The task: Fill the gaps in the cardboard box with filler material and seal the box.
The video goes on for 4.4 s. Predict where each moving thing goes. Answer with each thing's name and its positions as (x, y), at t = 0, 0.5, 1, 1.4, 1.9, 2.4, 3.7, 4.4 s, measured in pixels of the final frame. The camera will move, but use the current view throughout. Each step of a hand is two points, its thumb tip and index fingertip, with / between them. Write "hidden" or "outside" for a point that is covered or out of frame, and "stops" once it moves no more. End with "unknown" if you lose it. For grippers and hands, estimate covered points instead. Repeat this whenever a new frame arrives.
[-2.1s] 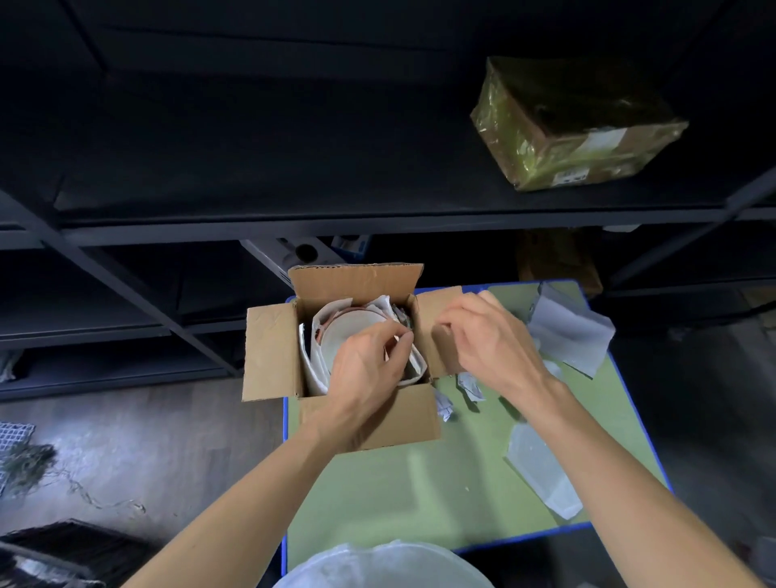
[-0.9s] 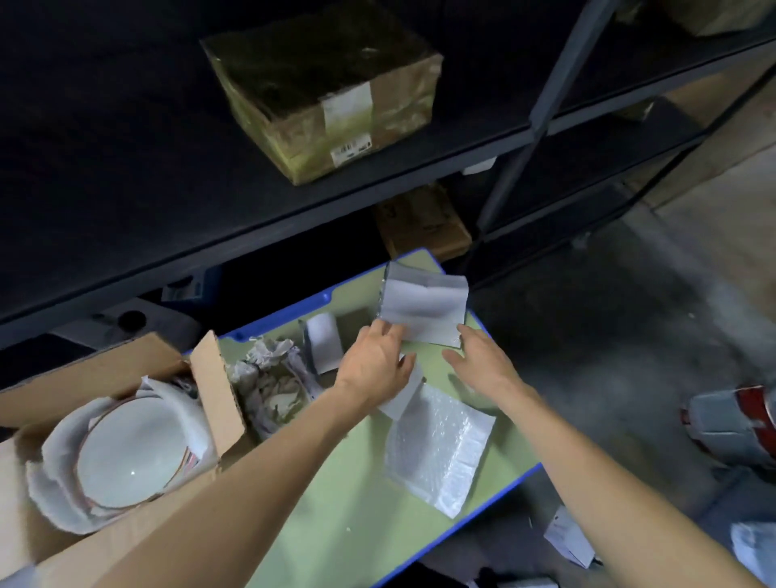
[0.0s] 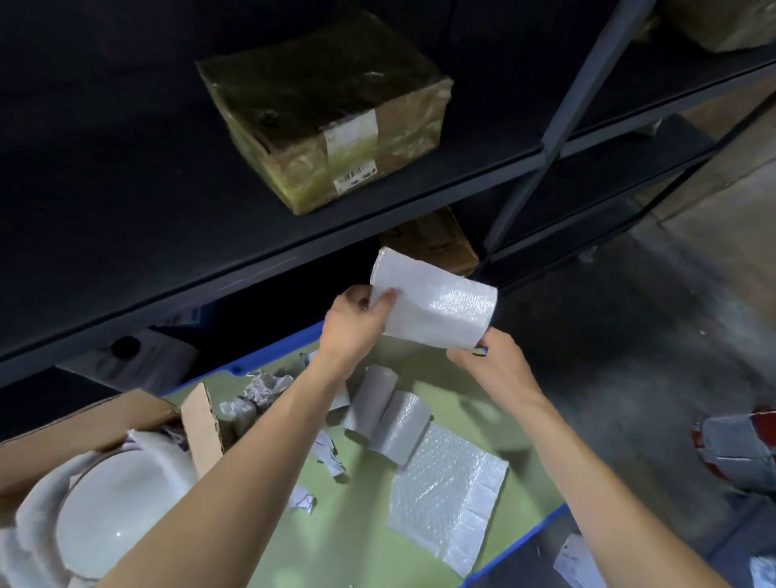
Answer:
large white foil-backed bubble wrap sheet: (433, 302) (385, 373) (328, 426) (353, 454) (346, 526) (353, 524) (134, 565) (114, 503)
left hand: (396, 285)/(383, 307) (348, 373)/(336, 369) (328, 436)/(316, 385) (334, 460)/(338, 407) (329, 470)/(330, 467) (324, 506)/(324, 493) outside (79, 531)/(96, 535)
right hand: (450, 355)/(450, 343) (392, 388)/(400, 398) (348, 404)/(322, 422) (333, 456)/(319, 444) (355, 458)/(349, 453) (384, 478)/(370, 467) (188, 547)/(160, 535) (121, 501)/(120, 493)

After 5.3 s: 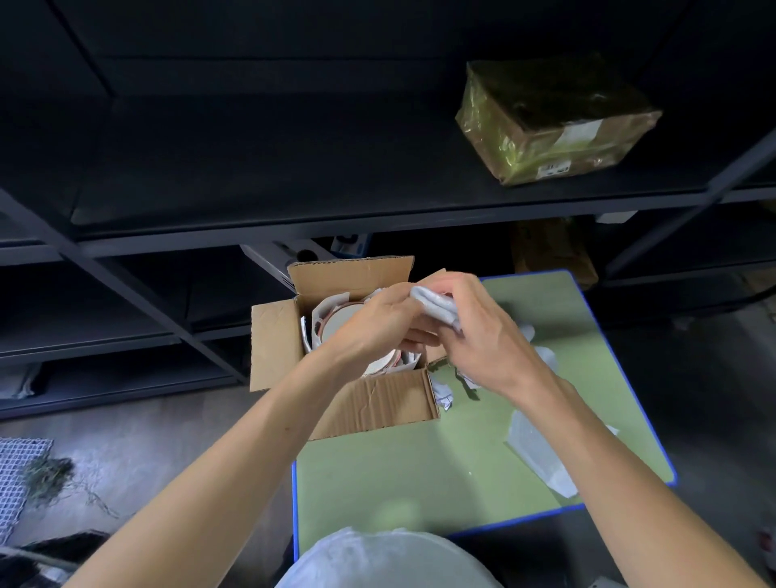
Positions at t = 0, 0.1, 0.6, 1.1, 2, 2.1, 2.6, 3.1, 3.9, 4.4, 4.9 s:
large white foil-backed bubble wrap sheet: (435, 307) (438, 306) (438, 322) (417, 347) (407, 350) (407, 356) (411, 355) stops
left hand: (432, 306)/(452, 312) (428, 307)/(436, 306) (432, 355)/(409, 340) (392, 347)/(385, 348) (385, 348)/(385, 351) (385, 347)/(385, 352) (387, 349)/(386, 353) (392, 354)/(390, 355) (394, 355)/(384, 362) (395, 363)/(385, 372) (438, 377)/(430, 390)
right hand: (445, 324)/(431, 293) (449, 316)/(427, 291) (442, 320)/(440, 301) (432, 349)/(410, 339) (416, 353)/(409, 342) (410, 352)/(411, 349) (428, 351)/(424, 353) (423, 350)/(411, 354) (423, 371)/(413, 373) (441, 368)/(430, 365) (466, 377)/(464, 382)

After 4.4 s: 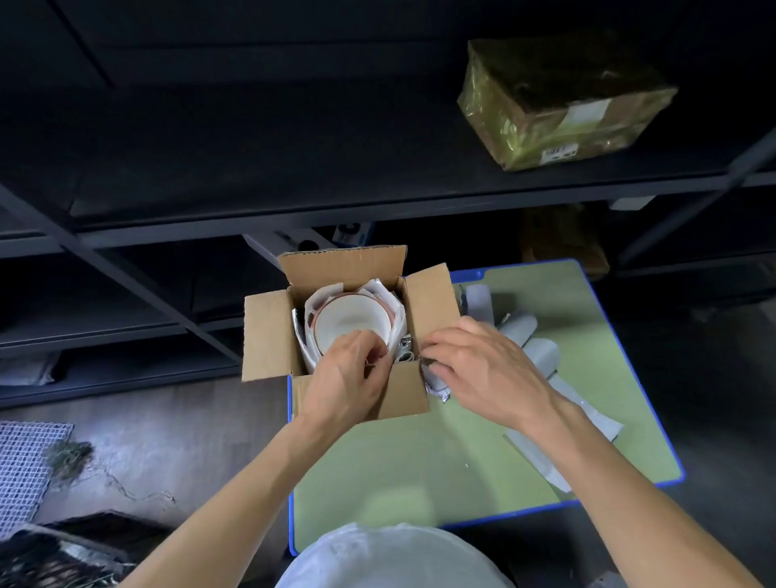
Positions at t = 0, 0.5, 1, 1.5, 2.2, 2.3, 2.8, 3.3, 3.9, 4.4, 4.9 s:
curled white foil bubble wrap piece: (541, 356) (541, 356) (541, 356) (543, 361) (549, 350) (551, 349) (505, 367) (387, 387) (304, 379) (290, 357) (295, 295)
left hand: (386, 354)/(376, 363) (428, 369)/(420, 382) (513, 395)/(508, 381) (536, 378)/(527, 359) (536, 360)/(533, 333) (537, 354)/(534, 335) (489, 339)/(493, 348) (389, 356)/(378, 353) (301, 352)/(306, 366) (278, 314)/(291, 333) (292, 291)/(299, 301)
right hand: (432, 360)/(422, 357) (456, 369)/(455, 374) (549, 395)/(538, 384) (545, 363)/(555, 348) (559, 362)/(559, 343) (551, 362)/(558, 342) (505, 365)/(494, 324) (399, 379)/(377, 337) (311, 373)/(314, 365) (305, 355)/(299, 338) (291, 297)/(303, 283)

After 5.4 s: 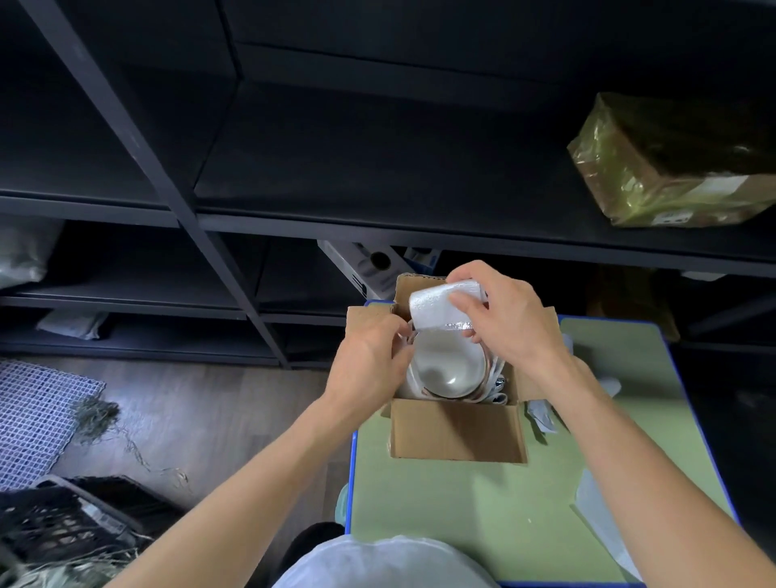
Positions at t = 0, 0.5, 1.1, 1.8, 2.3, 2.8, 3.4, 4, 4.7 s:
curled white foil bubble wrap piece: (444, 307) (416, 304) (409, 318) (404, 318) (402, 324) stops
rolled white foil bubble wrap piece: (607, 387) (607, 387) (607, 387) (607, 387) (607, 387) (607, 387) (607, 387) (607, 387) (596, 398)
left hand: (410, 341)/(409, 332) (436, 376)/(430, 350) (434, 364)/(423, 332) (429, 371)/(420, 354) (420, 373)/(414, 375) (422, 380)/(418, 382) (442, 401)/(447, 401) (555, 427)/(549, 440) (608, 421)/(591, 402)
right hand: (458, 292)/(450, 284) (427, 299)/(427, 286) (410, 307)/(414, 296) (409, 316)/(406, 305) (410, 326)/(404, 317) (419, 341)/(400, 321) (467, 360)/(445, 353) (577, 417)/(553, 415) (648, 447)/(631, 418)

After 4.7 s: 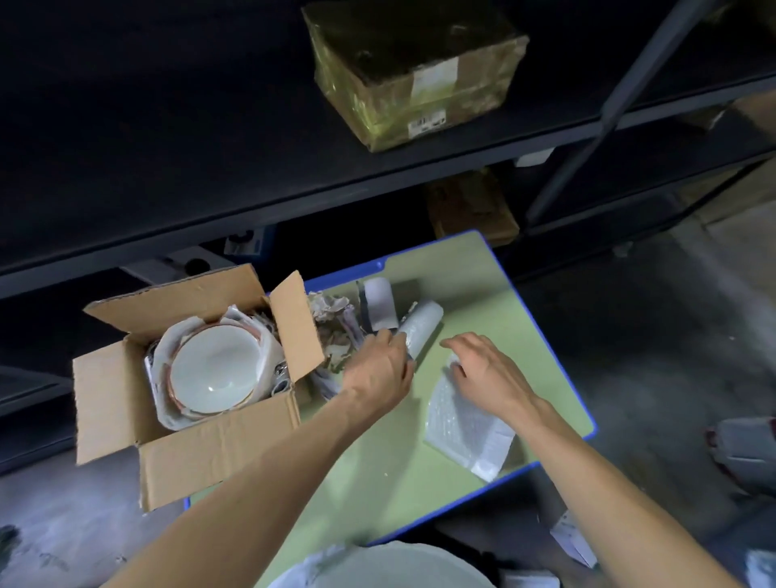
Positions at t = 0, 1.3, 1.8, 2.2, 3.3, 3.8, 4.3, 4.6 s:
rolled white foil bubble wrap piece: (418, 330) (405, 346) (365, 384) (307, 402) (150, 437) (102, 443) (175, 404) (166, 414)
left hand: (413, 355)/(402, 340) (400, 360)/(403, 343) (319, 370)/(346, 362) (278, 412)/(279, 398) (123, 460)/(109, 434) (46, 437)/(88, 433) (125, 422)/(138, 399) (154, 410)/(162, 400)
right hand: (459, 361)/(445, 338) (414, 366)/(409, 346) (354, 414)/(354, 384) (302, 411)/(314, 397) (145, 448)/(162, 420) (64, 491)/(68, 420) (179, 400)/(170, 388) (178, 407)/(166, 394)

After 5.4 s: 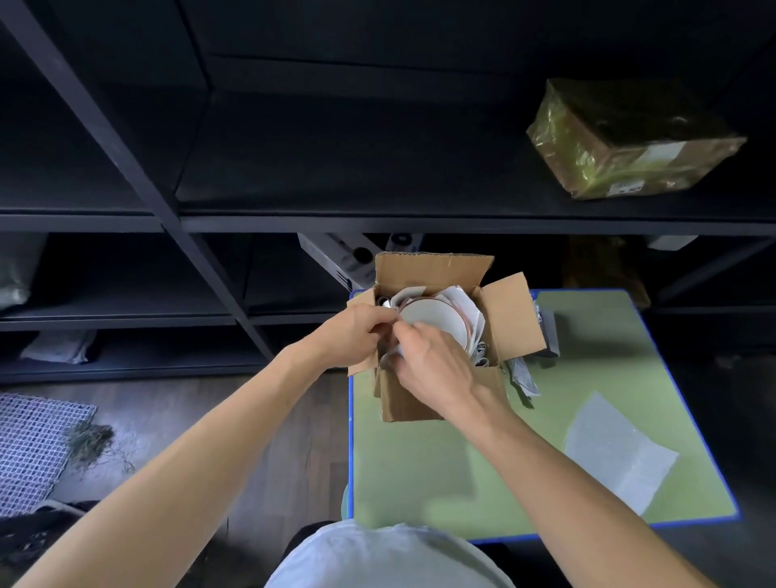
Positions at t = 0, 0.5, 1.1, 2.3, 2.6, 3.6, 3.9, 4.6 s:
small folded white foil bubble wrap piece: (548, 332) (548, 332) (548, 332) (548, 332) (548, 332) (572, 349) (585, 348) (614, 342)
left hand: (377, 326)/(405, 331) (370, 333)/(404, 331) (372, 332)/(404, 332) (462, 372)/(461, 373) (576, 390)/(573, 386) (551, 341)/(546, 341) (569, 357)/(569, 343) (618, 342)/(606, 337)
right hand: (396, 347)/(396, 329) (396, 356)/(391, 355) (384, 376)/(393, 373) (502, 377)/(490, 370) (568, 386)/(559, 375) (582, 367)/(579, 366) (586, 355)/(583, 353) (623, 340)/(619, 364)

